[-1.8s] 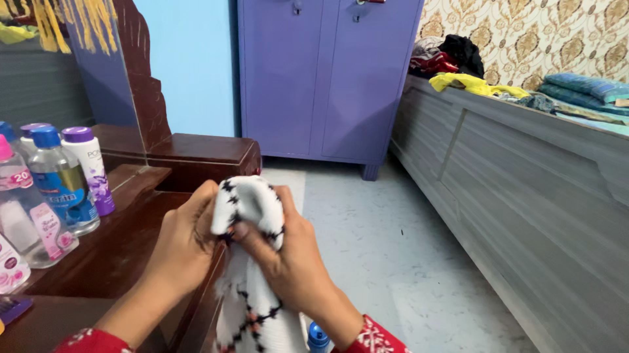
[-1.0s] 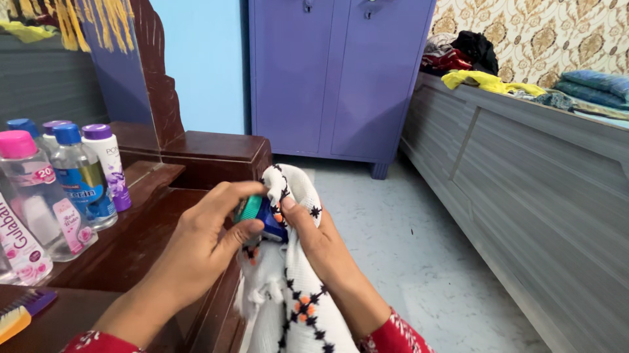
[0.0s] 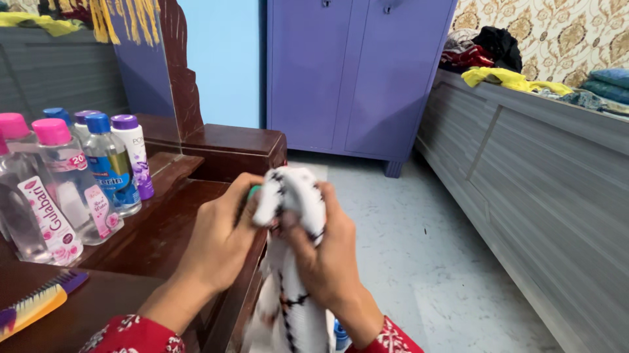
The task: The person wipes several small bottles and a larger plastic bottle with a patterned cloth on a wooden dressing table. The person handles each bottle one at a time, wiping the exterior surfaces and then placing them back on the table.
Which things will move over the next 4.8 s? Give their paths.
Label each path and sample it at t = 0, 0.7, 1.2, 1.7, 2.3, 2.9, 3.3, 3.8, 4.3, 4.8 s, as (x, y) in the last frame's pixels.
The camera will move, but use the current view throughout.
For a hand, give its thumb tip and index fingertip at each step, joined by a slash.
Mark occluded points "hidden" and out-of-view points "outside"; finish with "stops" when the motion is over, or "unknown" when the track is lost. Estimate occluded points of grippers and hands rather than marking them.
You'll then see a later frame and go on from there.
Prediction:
small blue jar with green lid: (258, 196) (281, 209) (262, 193) (254, 180) (263, 190) (248, 211) (244, 211) (239, 210) (254, 210) (250, 213)
white patterned cloth: (291, 260) (295, 268) (293, 269) (278, 251) (290, 243) (282, 252) (283, 255) (285, 260) (287, 254) (279, 254)
left hand: (269, 191)/(274, 188) (272, 199)/(275, 190) (233, 178)/(258, 179) (249, 188)/(252, 156) (278, 211)/(246, 144) (276, 211)/(233, 141) (274, 213)/(231, 143) (263, 208)/(227, 140) (269, 219)/(239, 148) (265, 216)/(237, 145)
right hand: (290, 216)/(297, 190) (321, 192)/(298, 181) (294, 224)/(311, 224) (279, 201)/(286, 178) (301, 185)/(314, 159) (268, 213)/(285, 190) (261, 219)/(273, 191) (267, 209)/(283, 187) (269, 197)/(274, 181) (259, 203)/(267, 180)

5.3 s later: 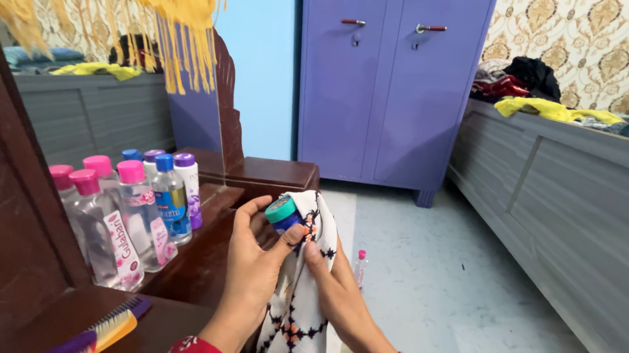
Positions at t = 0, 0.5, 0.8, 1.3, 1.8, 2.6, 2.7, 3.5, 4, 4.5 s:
small blue jar with green lid: (285, 218) (285, 221) (290, 225) (281, 221) (277, 217) (268, 214) (267, 213) (210, 222) hidden hidden
white patterned cloth: (300, 277) (303, 279) (304, 287) (300, 297) (301, 297) (293, 292) (289, 291) (244, 228) (226, 233) (226, 242)
left hand: (302, 228)/(272, 201) (291, 214)/(283, 205) (301, 225)/(280, 202) (299, 225)/(266, 200) (292, 221)/(272, 201) (255, 209)/(266, 204) (262, 215)/(266, 197) (193, 201)/(221, 189) (187, 192)/(212, 195) (192, 197)/(215, 201)
right hand: (312, 244)/(313, 217) (307, 242)/(310, 232) (314, 237)/(316, 221) (299, 248)/(303, 236) (301, 248)/(304, 227) (289, 239)/(302, 225) (293, 237)/(302, 225) (239, 218)/(265, 201) (212, 239)/(226, 222) (212, 237)/(231, 217)

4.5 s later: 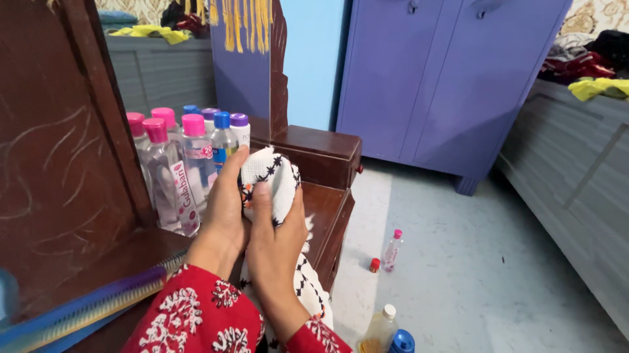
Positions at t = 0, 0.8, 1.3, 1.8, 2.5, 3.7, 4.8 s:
small blue jar with green lid: hidden (251, 192) (251, 200) (247, 188) (242, 172) (254, 178) (263, 178)
white patterned cloth: (275, 196) (281, 214) (280, 215) (286, 213) (271, 207) (285, 214) (289, 215)
left hand: (241, 149)/(262, 156) (235, 145)/(256, 161) (248, 150)/(272, 168) (253, 161)/(278, 176) (220, 152)/(256, 154) (266, 162)/(264, 161) (277, 159)/(275, 160)
right hand: (262, 189)/(279, 172) (285, 193)/(280, 181) (279, 194)/(283, 178) (262, 200)/(306, 177) (265, 194)/(279, 177) (288, 201)/(292, 184) (294, 200)/(291, 186)

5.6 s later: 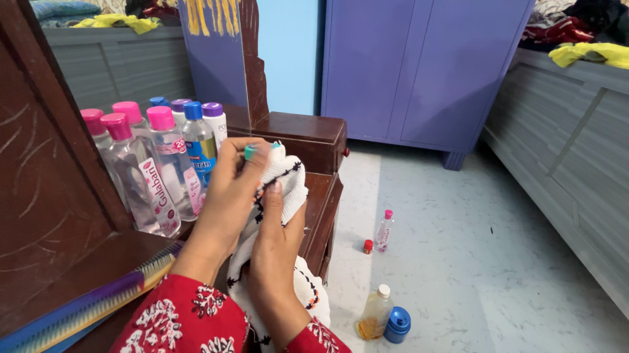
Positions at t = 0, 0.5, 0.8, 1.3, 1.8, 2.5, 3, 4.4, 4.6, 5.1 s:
small blue jar with green lid: (254, 162) (243, 166) (249, 164) (246, 170) (246, 178) (254, 170) (243, 175) (221, 171) (231, 176) (227, 173)
left hand: (259, 148)/(264, 148) (230, 143)/(257, 148) (226, 142)/(251, 148) (230, 141)/(258, 147) (234, 144)/(252, 146) (244, 144)/(264, 151) (228, 136)/(254, 152) (233, 180)/(233, 137) (245, 178)/(246, 148) (241, 181)/(242, 147)
right hand: (278, 187)/(273, 173) (271, 186)/(263, 176) (260, 185)/(260, 175) (272, 188)/(268, 172) (276, 187)/(264, 179) (275, 189)/(270, 176) (272, 186)/(263, 180) (252, 201)/(254, 177) (254, 199)/(258, 174) (251, 201)/(252, 173)

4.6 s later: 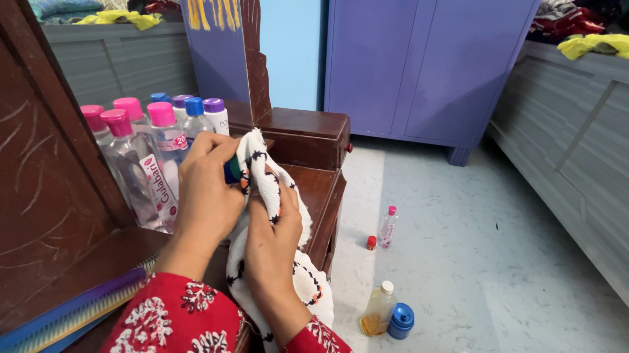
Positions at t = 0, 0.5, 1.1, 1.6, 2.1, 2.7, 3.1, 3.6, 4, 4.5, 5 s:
small blue jar with green lid: (233, 171) (229, 168) (226, 172) (232, 170) (231, 168) (226, 151) (222, 149) (215, 155) (210, 161) (214, 153) (218, 151)
white patterned cloth: (268, 198) (268, 199) (263, 196) (268, 197) (267, 193) (255, 195) (253, 195) (249, 197) (254, 199) stops
left hand: (247, 173)/(248, 142) (243, 176)/(244, 141) (241, 173)/(238, 147) (246, 172)/(245, 138) (250, 175)/(245, 134) (222, 140)/(242, 133) (227, 138)/(240, 126) (207, 131)/(228, 137) (175, 126)/(214, 131) (181, 130)/(204, 121) (191, 128)/(217, 125)
right hand: (256, 194)/(261, 169) (253, 196)/(254, 168) (252, 197)/(252, 170) (257, 194)/(260, 166) (255, 200)/(258, 166) (250, 189)/(261, 161) (245, 188)/(243, 175) (221, 193)/(238, 181) (237, 183)/(233, 183) (225, 187)/(230, 187) (232, 188)/(233, 181)

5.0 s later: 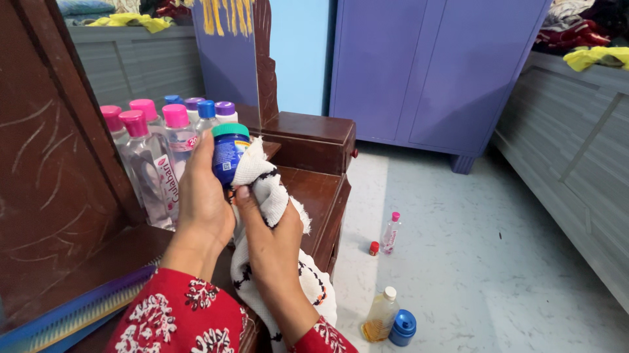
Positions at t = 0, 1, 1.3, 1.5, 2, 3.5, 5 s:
small blue jar with green lid: (229, 153) (228, 145) (249, 139) (262, 136) (269, 165) (276, 165) (277, 167)
white patterned cloth: (265, 206) (289, 187) (311, 184) (307, 187) (322, 195) (333, 209) (316, 218)
left hand: (203, 130)/(228, 127) (205, 133)/(214, 128) (232, 127)/(273, 132) (235, 130)/(269, 138) (257, 136)/(278, 142) (287, 184)/(287, 142) (294, 182)/(294, 142)
right hand: (242, 190)/(243, 183) (285, 191)/(290, 159) (274, 216)/(261, 154) (286, 222)/(269, 169) (316, 212)/(304, 140) (333, 166)/(345, 138) (294, 176)/(313, 136)

